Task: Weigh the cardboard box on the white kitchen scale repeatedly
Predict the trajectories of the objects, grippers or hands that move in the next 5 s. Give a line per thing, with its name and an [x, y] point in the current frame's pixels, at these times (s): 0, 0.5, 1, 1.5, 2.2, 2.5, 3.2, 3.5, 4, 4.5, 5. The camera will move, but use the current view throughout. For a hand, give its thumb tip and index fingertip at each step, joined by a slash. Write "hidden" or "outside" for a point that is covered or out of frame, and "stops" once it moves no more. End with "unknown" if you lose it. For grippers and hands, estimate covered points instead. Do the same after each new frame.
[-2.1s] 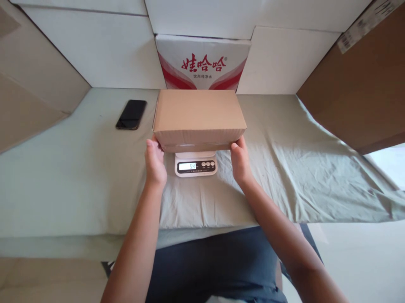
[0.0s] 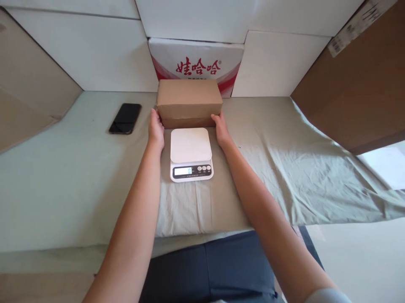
brown cardboard box: [189, 104] [190, 103] [189, 103] [187, 93] [192, 122] stops
left hand: [149, 106]/[165, 106] [142, 101]/[161, 102] [149, 109]/[166, 106] [133, 106]/[157, 106] [139, 146]/[162, 136] [141, 147]/[161, 136] [139, 148]/[160, 135] [138, 149]/[158, 132] [130, 147]/[146, 128] [127, 147]/[144, 128] [127, 146]/[144, 128]
right hand: [211, 112]/[209, 106] [219, 111]/[218, 102] [216, 110]/[209, 106] [218, 112]/[214, 98] [224, 144]/[221, 128] [223, 145]/[220, 131] [222, 145]/[219, 132] [222, 146]/[219, 132] [225, 146]/[222, 127] [227, 143]/[224, 126] [227, 143]/[221, 130]

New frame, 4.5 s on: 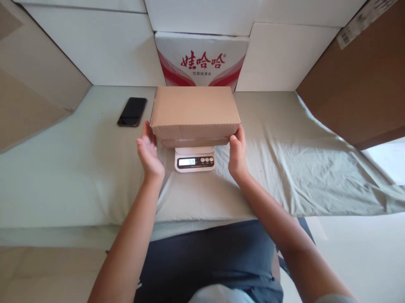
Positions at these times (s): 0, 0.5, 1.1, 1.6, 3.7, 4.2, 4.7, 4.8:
brown cardboard box: [196, 116] [196, 116] [194, 116] [194, 116] [193, 97] [193, 97] [192, 87] [191, 86]
left hand: [136, 136]/[151, 120] [136, 136]/[151, 121] [128, 137]/[156, 120] [125, 137]/[162, 126] unknown
right hand: [230, 134]/[227, 119] [229, 134]/[225, 123] [229, 133]/[223, 120] [230, 133]/[224, 118] [217, 98]/[214, 95] [222, 101]/[215, 98] [223, 94]/[213, 91] [227, 95]/[217, 88]

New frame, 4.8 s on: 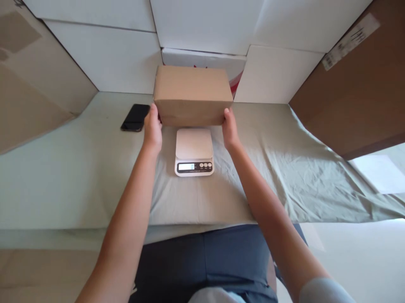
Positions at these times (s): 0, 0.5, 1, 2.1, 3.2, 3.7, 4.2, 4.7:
brown cardboard box: [193, 96] [197, 120] [195, 123] stops
left hand: [149, 100]/[164, 105] [151, 138]/[169, 135] [149, 140]/[167, 136] [147, 138]/[164, 136] [139, 138]/[162, 130] [141, 136]/[167, 131] [141, 135]/[167, 131] [142, 135]/[165, 128]
right hand: [226, 106]/[216, 99] [232, 140]/[225, 123] [232, 140]/[222, 125] [228, 142]/[223, 124] [229, 143]/[227, 126] [234, 140]/[229, 121] stops

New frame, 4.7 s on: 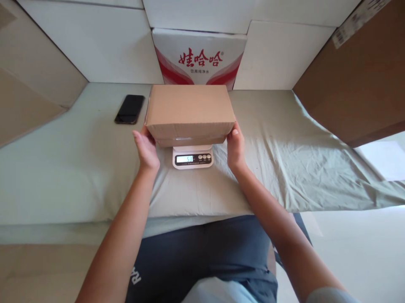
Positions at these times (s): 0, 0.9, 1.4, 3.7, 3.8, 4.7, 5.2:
brown cardboard box: [190, 115] [190, 115] [190, 93] [193, 93] [193, 94] [190, 97] [192, 112]
left hand: [134, 126]/[160, 119] [137, 130]/[161, 125] [124, 106]/[160, 104] [151, 95]/[170, 92] [151, 93]/[171, 93] [122, 118]/[158, 111] [125, 140]/[158, 122]
right hand: [233, 128]/[229, 110] [230, 130]/[220, 112] [239, 115]/[229, 88] unknown

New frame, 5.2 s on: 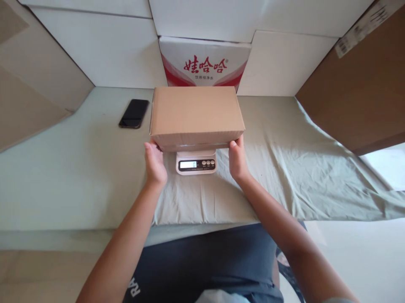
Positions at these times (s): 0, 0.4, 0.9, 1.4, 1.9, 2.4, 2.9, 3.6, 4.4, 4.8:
left hand: [130, 146]/[163, 128] [132, 146]/[163, 129] [134, 144]/[165, 128] [138, 141]/[166, 127] [138, 140]/[168, 130] [131, 140]/[162, 126] stops
right hand: [231, 141]/[228, 121] [230, 140]/[226, 122] [230, 140]/[225, 123] [229, 139]/[226, 122] [230, 139]/[226, 121] [239, 137]/[232, 120] stops

